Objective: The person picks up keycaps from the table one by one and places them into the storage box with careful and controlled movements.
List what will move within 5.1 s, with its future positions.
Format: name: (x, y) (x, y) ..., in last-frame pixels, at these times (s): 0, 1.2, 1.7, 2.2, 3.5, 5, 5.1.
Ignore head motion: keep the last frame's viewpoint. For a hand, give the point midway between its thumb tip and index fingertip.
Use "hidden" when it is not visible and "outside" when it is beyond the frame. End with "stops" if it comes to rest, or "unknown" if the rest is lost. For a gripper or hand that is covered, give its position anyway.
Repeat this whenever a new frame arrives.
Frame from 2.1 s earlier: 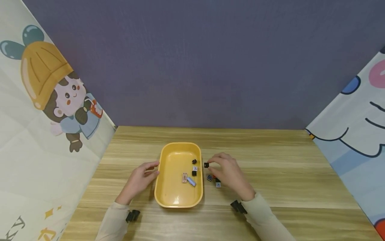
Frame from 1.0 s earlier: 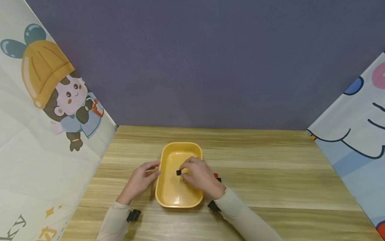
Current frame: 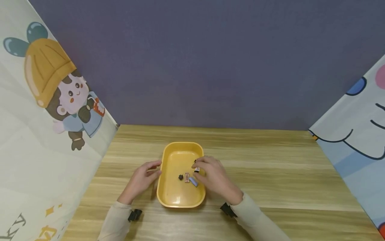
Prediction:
white keycap: (221, 185) (221, 185) (221, 185) (220, 185) (215, 173) (178, 168) (178, 168)
right hand: (194, 173) (226, 185) (225, 188) (225, 188) (218, 175) (180, 170) (179, 170)

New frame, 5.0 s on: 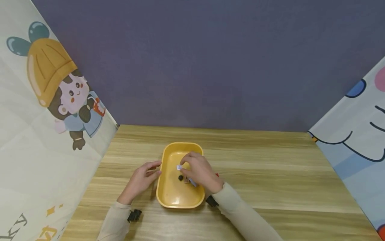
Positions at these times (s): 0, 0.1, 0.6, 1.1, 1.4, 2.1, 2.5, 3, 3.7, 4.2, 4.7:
red keycap: (217, 175) (217, 175) (217, 175) (217, 175) (217, 175) (217, 175) (216, 176) (216, 176) (215, 168) (199, 165) (183, 167)
right hand: (181, 169) (180, 169) (186, 168) (213, 166) (221, 169) (221, 177) (219, 177) (219, 177) (218, 171) (201, 168) (185, 169)

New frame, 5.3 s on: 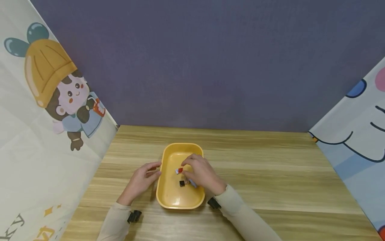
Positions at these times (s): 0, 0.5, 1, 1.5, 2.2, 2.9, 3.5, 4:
black keycap: (214, 187) (214, 187) (214, 187) (214, 187) (218, 180) (218, 173) (200, 168) (186, 175)
right hand: (183, 171) (187, 170) (207, 169) (218, 180) (221, 181) (221, 176) (203, 171) (188, 176)

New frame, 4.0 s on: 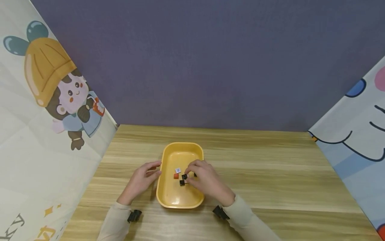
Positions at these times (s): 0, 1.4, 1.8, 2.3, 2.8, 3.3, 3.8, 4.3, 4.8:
black keycap: (185, 177) (192, 200) stops
gray-blue keycap: (211, 180) (211, 180) (211, 180) (212, 178) (212, 179) (213, 174) (203, 169) (186, 174) (184, 192)
right hand: (187, 178) (214, 175) (214, 179) (213, 180) (213, 181) (213, 176) (203, 171) (186, 176) (186, 176)

